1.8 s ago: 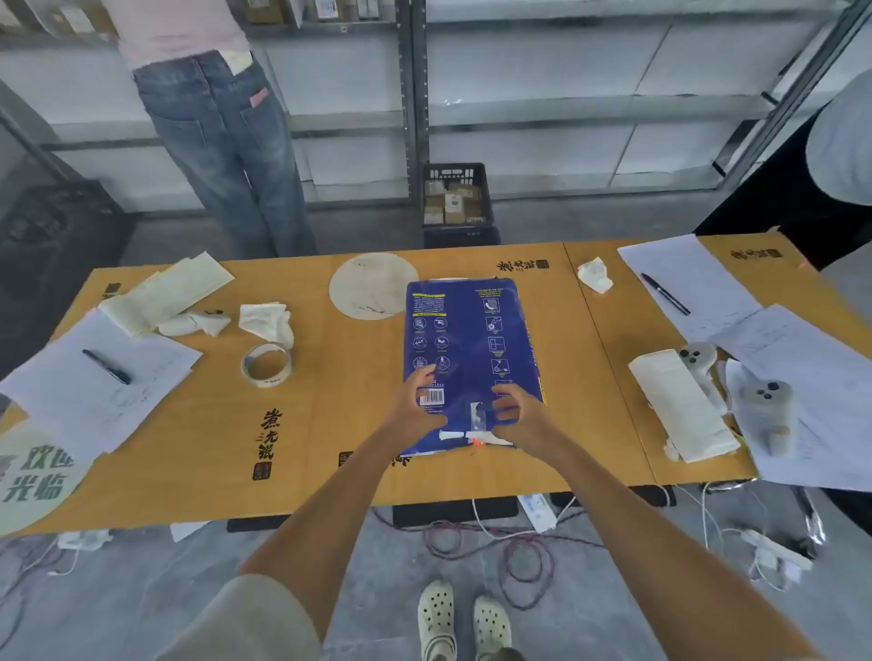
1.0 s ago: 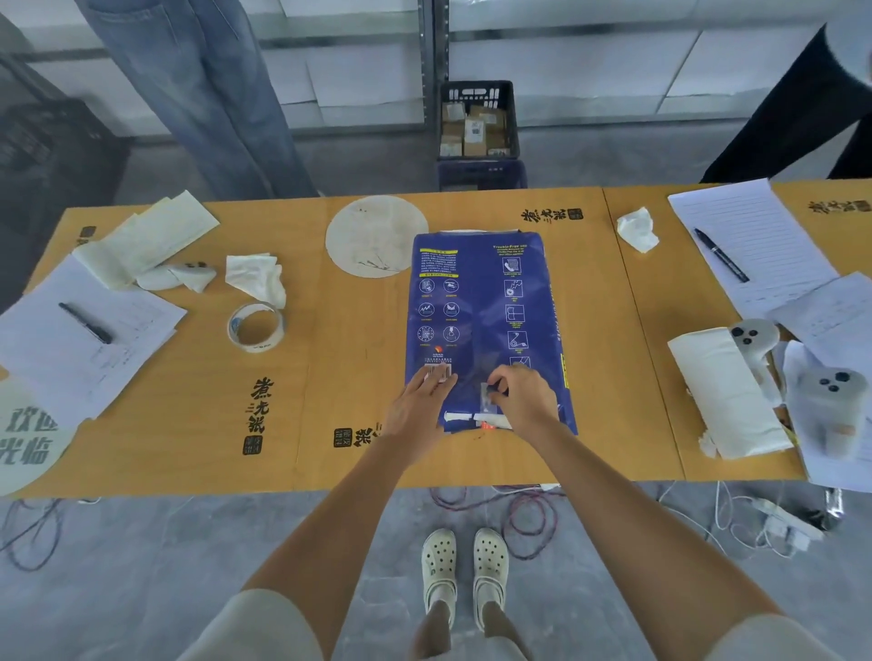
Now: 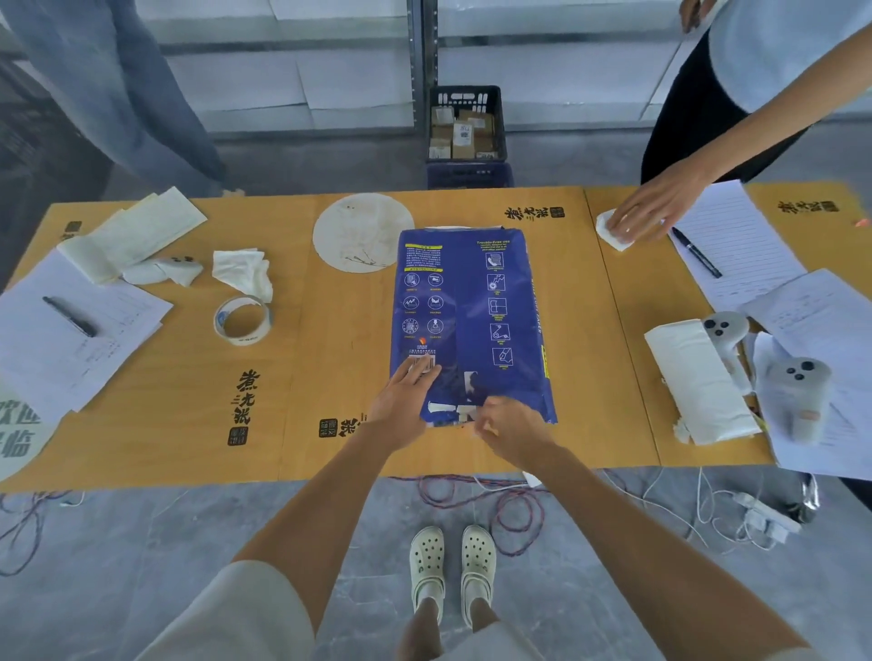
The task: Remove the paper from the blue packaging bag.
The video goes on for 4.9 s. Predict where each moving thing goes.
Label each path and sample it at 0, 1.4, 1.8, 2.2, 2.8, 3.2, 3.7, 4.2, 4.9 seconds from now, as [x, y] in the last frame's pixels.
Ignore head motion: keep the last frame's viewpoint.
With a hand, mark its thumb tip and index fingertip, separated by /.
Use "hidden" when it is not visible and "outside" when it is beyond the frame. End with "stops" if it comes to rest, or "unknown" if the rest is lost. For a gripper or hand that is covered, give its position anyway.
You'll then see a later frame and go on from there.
blue paper packaging bag: [470, 324] [469, 325] [468, 315] stops
left hand: [420, 409]/[436, 358] [409, 400]/[415, 382] [377, 383]/[369, 402] [371, 377]/[374, 381] [365, 383]/[377, 372] [391, 390]/[401, 388] [401, 393]/[402, 391] [406, 388]/[396, 390] [408, 385]/[397, 385]
right hand: [477, 423]/[477, 429] [531, 407]/[523, 385] [565, 379]/[574, 407] [565, 380]/[563, 393] [568, 381]/[567, 380] [542, 388]/[539, 393] [535, 392]/[537, 391] [535, 393]/[541, 389] [536, 392]/[555, 395]

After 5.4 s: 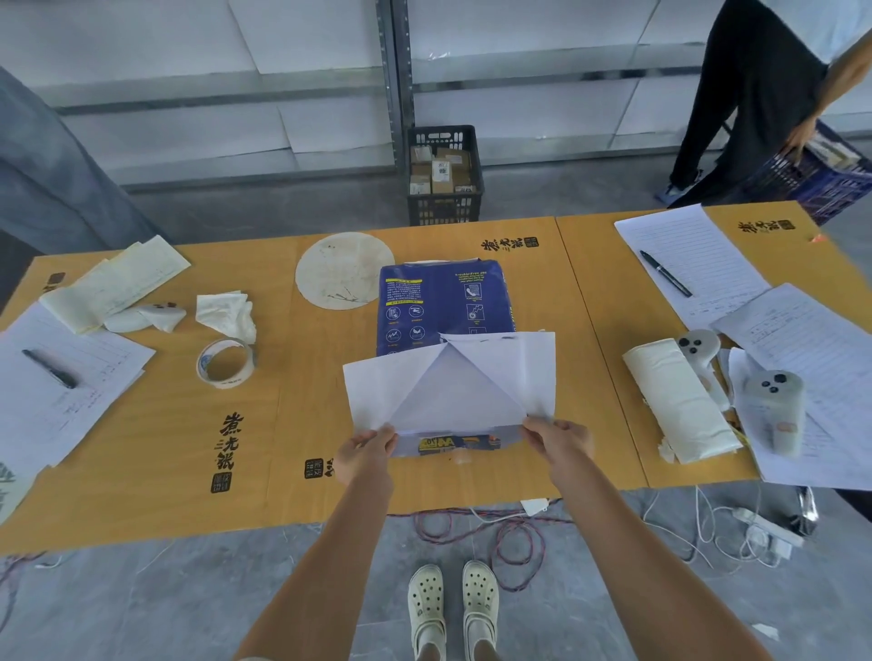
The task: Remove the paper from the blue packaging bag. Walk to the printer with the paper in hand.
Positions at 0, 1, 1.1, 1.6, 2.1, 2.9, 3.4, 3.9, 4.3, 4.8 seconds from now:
stack of white printer paper: [454, 395] [456, 413] [457, 417] [458, 430] [462, 471] [462, 557] [390, 540] [75, 651] outside outside
left hand: [390, 426]/[377, 433] [394, 467]/[389, 466] [395, 479]/[391, 475] [398, 465]/[403, 461] [397, 545]/[400, 533] outside [278, 631]/[283, 568] outside outside unknown
right hand: [524, 422]/[539, 423] [521, 459]/[525, 463] [524, 465]/[526, 469] [516, 458]/[513, 447] [538, 540]/[530, 518] outside/[550, 620] [472, 623]/[464, 585] outside outside outside

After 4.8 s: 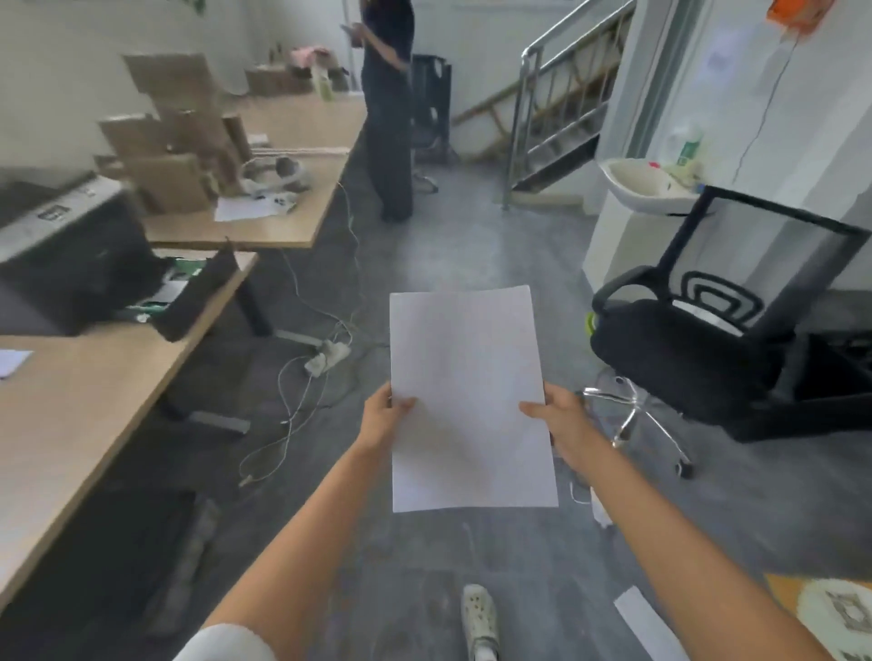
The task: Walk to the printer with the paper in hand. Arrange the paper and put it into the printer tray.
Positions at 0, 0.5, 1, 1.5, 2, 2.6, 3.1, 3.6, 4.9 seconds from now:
stack of white printer paper: [469, 397] [275, 273] [133, 286] [1, 307] [18, 317] [6, 323] [16, 336] outside outside
left hand: [414, 405]/[420, 392] [231, 292]/[232, 284] [99, 315]/[92, 314] outside outside outside outside outside outside
right hand: [521, 412]/[513, 394] [313, 263]/[304, 257] [165, 269]/[156, 265] [61, 276]/[62, 276] [36, 287]/[33, 293] [49, 296]/[37, 296] [64, 309]/[58, 308] [55, 281]/[51, 278] [28, 299]/[18, 295]

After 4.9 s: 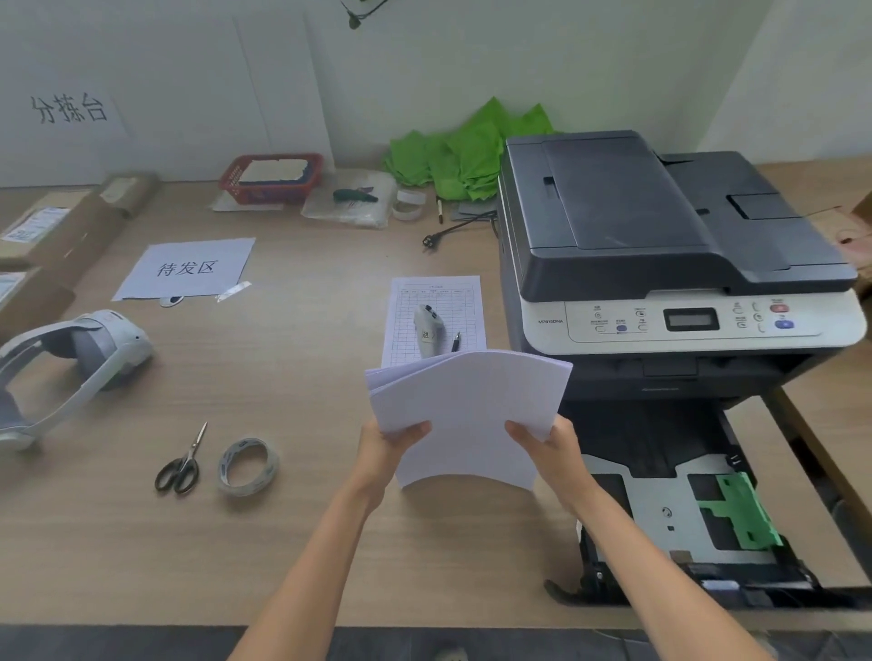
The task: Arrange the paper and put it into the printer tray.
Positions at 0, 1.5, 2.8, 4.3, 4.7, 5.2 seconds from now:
stack of white printer paper: [467, 413] [787, 577] [681, 493] [652, 473] stops
left hand: [432, 423]/[427, 404] [692, 577]/[678, 560] [629, 484]/[607, 480] [596, 449]/[600, 462] [584, 463]/[585, 445] [580, 467]/[606, 461]
right hand: [507, 421]/[504, 412] outside [747, 471]/[735, 466] [721, 452]/[713, 448] [729, 453]/[703, 440] [726, 451]/[707, 450]

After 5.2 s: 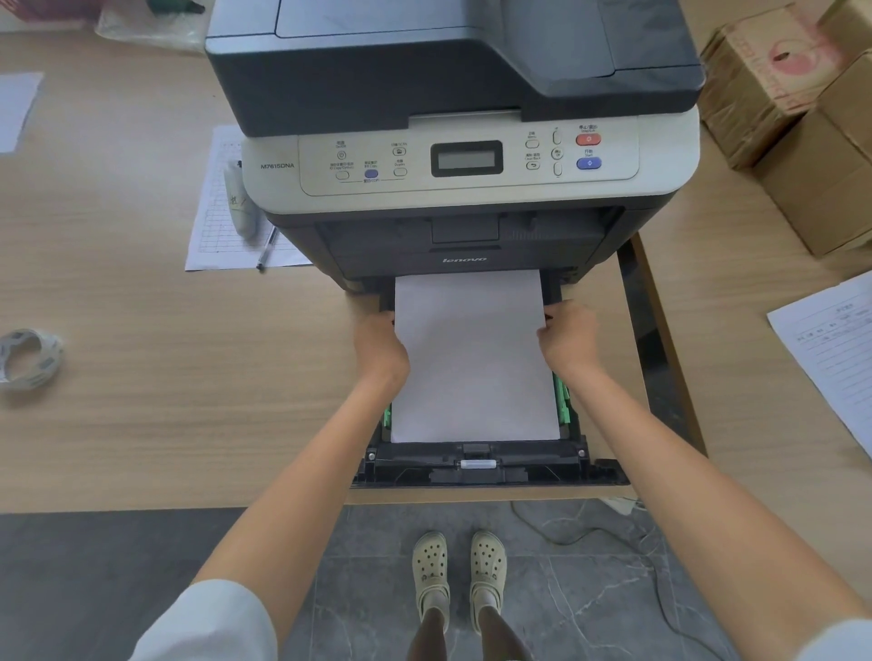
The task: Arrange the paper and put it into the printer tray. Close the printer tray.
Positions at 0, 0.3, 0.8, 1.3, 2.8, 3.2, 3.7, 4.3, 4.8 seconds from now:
black printer paper tray: [474, 388] [474, 388] [474, 388] [473, 365] [474, 376] [474, 380] [474, 384] [474, 355] [470, 318]
left hand: [380, 352]/[402, 345] [393, 326]/[390, 333] [373, 357]/[383, 344] [388, 391]/[390, 370] [372, 368]/[383, 364] [278, 448]/[298, 427] [345, 512]/[312, 466] [344, 461]/[324, 413] [361, 367]/[327, 342]
right hand: [553, 330]/[538, 329] [552, 327]/[554, 321] [582, 343]/[570, 332] [568, 392]/[565, 371] [579, 353]/[558, 368] [658, 449]/[638, 432] [602, 515]/[614, 465] [608, 435]/[608, 399] [576, 356]/[598, 328]

